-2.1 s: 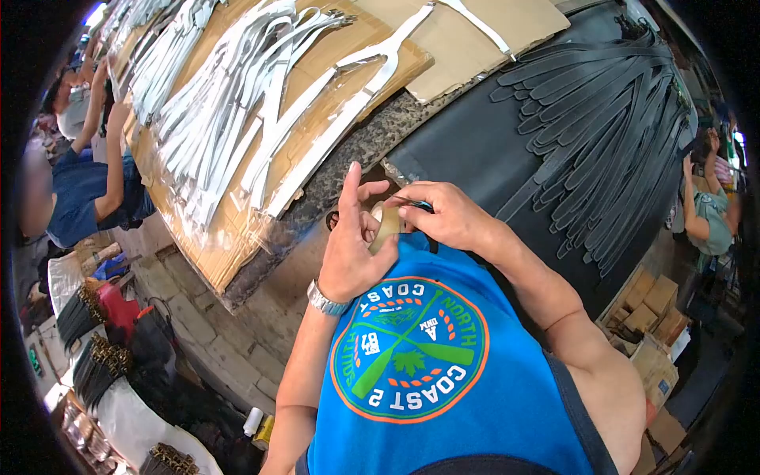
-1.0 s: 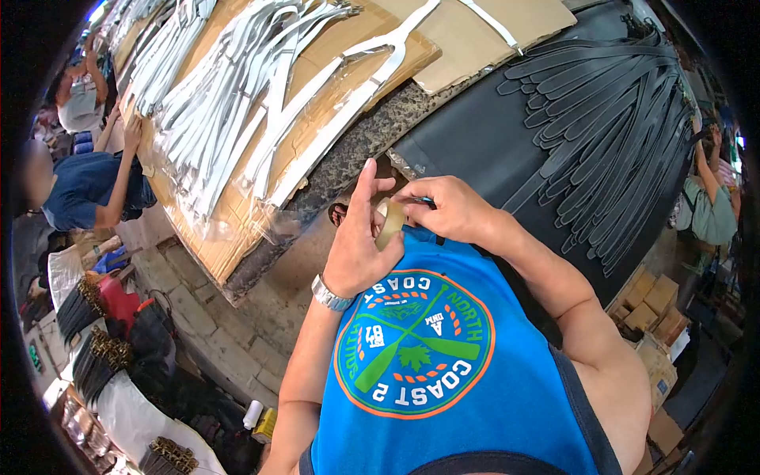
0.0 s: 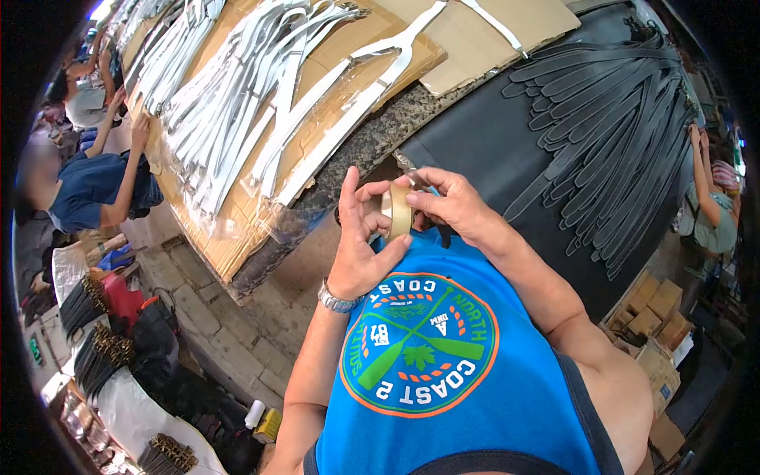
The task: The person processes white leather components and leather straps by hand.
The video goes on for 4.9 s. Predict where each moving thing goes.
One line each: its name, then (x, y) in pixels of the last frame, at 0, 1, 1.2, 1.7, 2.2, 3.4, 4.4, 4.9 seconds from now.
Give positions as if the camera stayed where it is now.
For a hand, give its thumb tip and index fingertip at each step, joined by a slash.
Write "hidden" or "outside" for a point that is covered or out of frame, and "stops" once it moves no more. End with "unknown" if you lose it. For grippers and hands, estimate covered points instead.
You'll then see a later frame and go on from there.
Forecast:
roll of clear tape: (398, 210) (401, 194) (400, 193) (400, 195) (398, 202) (391, 243) (393, 234) (396, 225)
blue-handled thread snips: (425, 186) (426, 181) (429, 182) (432, 180) (430, 198) (438, 168) (435, 180) (459, 184)
left hand: (407, 238)/(356, 169) (393, 215)/(400, 202) (392, 216)/(399, 202) (394, 215)/(399, 196) (406, 221)/(400, 200) (400, 217)/(410, 217) (402, 234)/(409, 212) (399, 235)/(415, 203)
right hand: (407, 200)/(396, 184) (409, 191)/(403, 184) (410, 186)/(403, 181) (413, 187)/(406, 182) (419, 200)/(416, 191) (422, 180)/(419, 178) (417, 195)/(423, 199) (440, 190)/(439, 181)

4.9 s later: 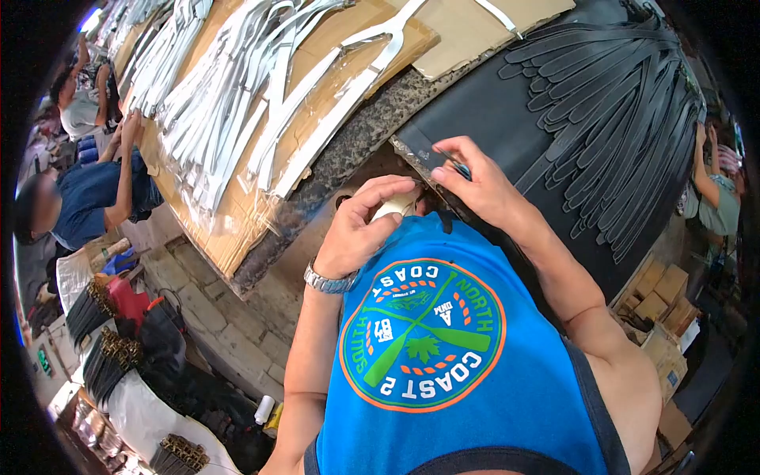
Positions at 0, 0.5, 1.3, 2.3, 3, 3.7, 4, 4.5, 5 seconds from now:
blue-handled thread snips: (456, 166) (436, 198) hidden (430, 177) hidden hidden hidden hidden hidden
left hand: (396, 221)/(411, 187) (402, 202)/(408, 179) (392, 202)/(399, 178) (402, 204)/(383, 167) (396, 198)/(401, 180) (401, 201)/(403, 179) (396, 208)/(401, 182) (399, 216)/(402, 181) (399, 216)/(405, 180)
right hand: (436, 173)/(436, 164) (430, 210)/(418, 197) (420, 195)/(416, 193) (408, 183)/(412, 184) (427, 190)/(426, 196) (415, 193)/(418, 202) (414, 193)/(415, 198) (417, 198)/(416, 200) (415, 184)/(410, 189)

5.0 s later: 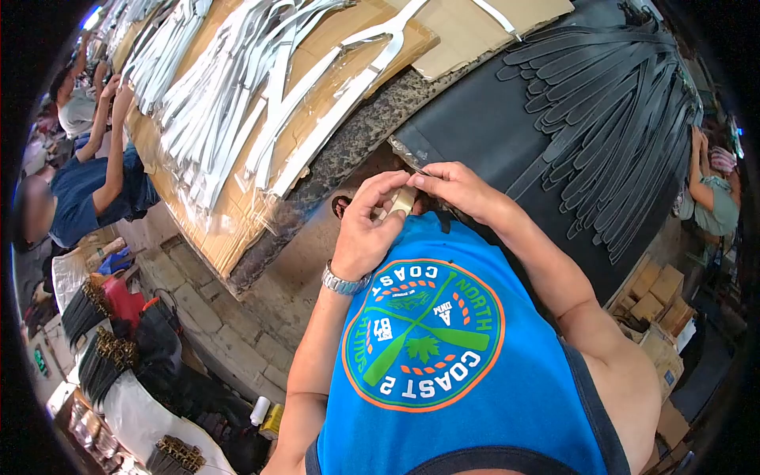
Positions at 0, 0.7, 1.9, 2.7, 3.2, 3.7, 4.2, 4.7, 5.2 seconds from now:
roll of clear tape: (401, 202) (403, 202) (403, 221) (409, 209) (401, 216) (401, 217) (399, 216) (399, 183) (407, 185)
blue-handled thread snips: hidden (448, 167) (447, 154) (441, 179) (443, 179) (445, 180) (447, 180) (436, 204) (427, 211)
left hand: (399, 215)/(405, 179) (407, 218)/(402, 181) (414, 186)/(413, 181) (418, 163)/(421, 166) (421, 171)/(422, 173) (420, 174)/(421, 178) (409, 170)/(410, 173) (417, 180)/(413, 149) (411, 197)/(415, 149)
right hand: (414, 183)/(409, 189) (426, 174)/(431, 177) (429, 162)/(434, 166) (452, 170)/(430, 172) (435, 171)/(424, 172) (430, 171)/(414, 172) (432, 192)/(422, 168) (429, 225)/(418, 204) (423, 234)/(414, 213)

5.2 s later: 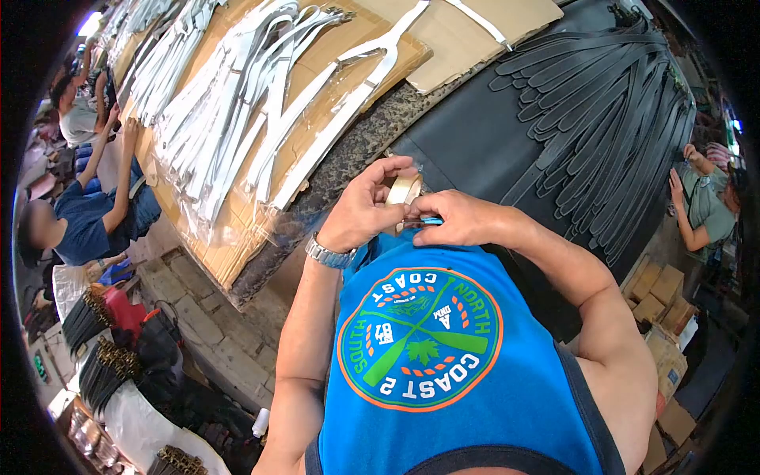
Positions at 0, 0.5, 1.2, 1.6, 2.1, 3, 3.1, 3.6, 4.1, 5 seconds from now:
roll of clear tape: (403, 196) (400, 194) (392, 192) (382, 207) (375, 213) (372, 221) (372, 222) (370, 219) (369, 215) (395, 206)
blue-handled thread snips: (423, 221) (440, 216) (471, 139) (453, 116) (440, 111) (443, 57) (448, 50) hidden hidden (415, 163)
left hand: (407, 208)/(410, 161) (404, 200)/(398, 155) (390, 184)/(388, 159) (379, 198)/(379, 177) (372, 203)/(373, 182) (370, 209)/(370, 190) (370, 211)/(370, 191) (368, 209)/(368, 189) (370, 204)/(369, 181) (392, 182)/(389, 163)
right hand: (419, 243)/(411, 223) (428, 232)/(417, 212) (449, 140)/(453, 144) (439, 122)/(442, 126) (423, 115)/(427, 118) (426, 61)/(430, 65) (430, 53)/(435, 57) (428, 51)/(431, 55) (435, 57)/(446, 59) (396, 172)/(403, 169)

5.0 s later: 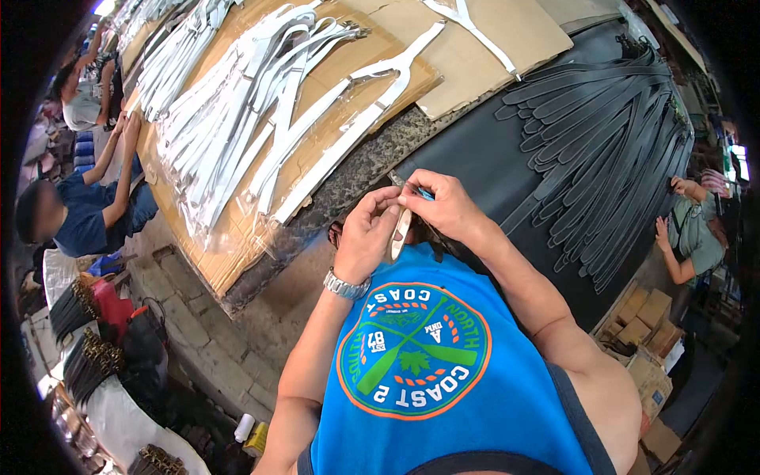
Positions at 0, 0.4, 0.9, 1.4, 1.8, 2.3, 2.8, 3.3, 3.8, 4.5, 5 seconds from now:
roll of clear tape: (399, 233) (395, 236) (394, 234) (395, 235) (397, 235) (399, 236) (402, 241) (389, 238) (380, 241) (381, 243) (390, 226)
blue-handled thread snips: (422, 192) (434, 195) (422, 204) (420, 207) (418, 207) (434, 213) (439, 181) (464, 123) (443, 79) (452, 87) (426, 204)
left hand: (398, 210)/(396, 190) (398, 205)/(402, 198) (394, 207)/(383, 181) (400, 209)/(389, 184) (403, 212)/(401, 191) (406, 211)/(400, 187) (410, 215)/(404, 186) (396, 211)/(384, 182) (382, 214)/(370, 188) (383, 217)/(369, 188) (405, 220)/(384, 178)
right hand: (403, 199)/(409, 197) (419, 201)/(426, 188) (421, 211)/(414, 209) (408, 215)/(406, 210) (410, 214)/(409, 212) (418, 231)/(414, 195) (418, 190)/(413, 182) (446, 124)/(449, 127) (434, 83)/(439, 82) (445, 95)/(452, 93) (410, 213)/(408, 206)

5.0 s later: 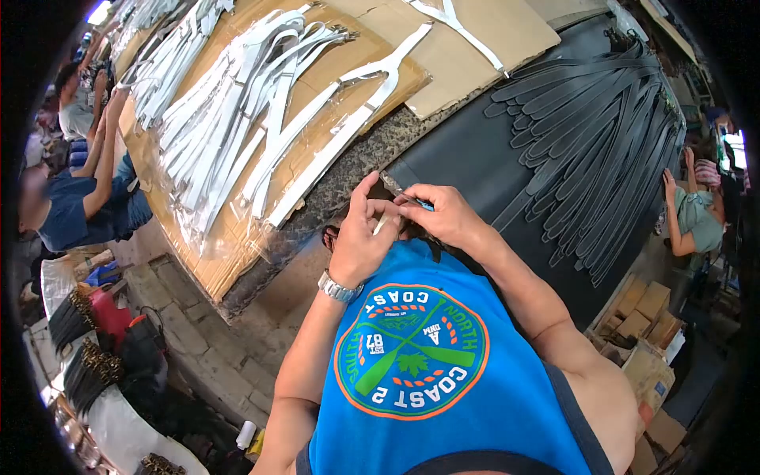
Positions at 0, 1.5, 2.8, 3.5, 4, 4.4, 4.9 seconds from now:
roll of clear tape: (381, 224) (395, 228) (398, 222) (389, 225) (359, 220) (360, 225) (362, 227)
blue-handled thread snips: (417, 202) hidden hidden (430, 200) (428, 143) (426, 85) hidden
left hand: (396, 218)/(375, 177) (390, 219)/(393, 199) (397, 218)/(399, 199) (395, 219)/(375, 180) (368, 211)/(352, 177) (366, 216)/(348, 183) (367, 216)/(351, 184)
right hand: (401, 210)/(399, 204) (419, 219)/(416, 219) (424, 219)/(418, 212) (411, 203)/(412, 205) (409, 146)/(412, 148) (410, 91)/(413, 96) (408, 95)/(418, 95)

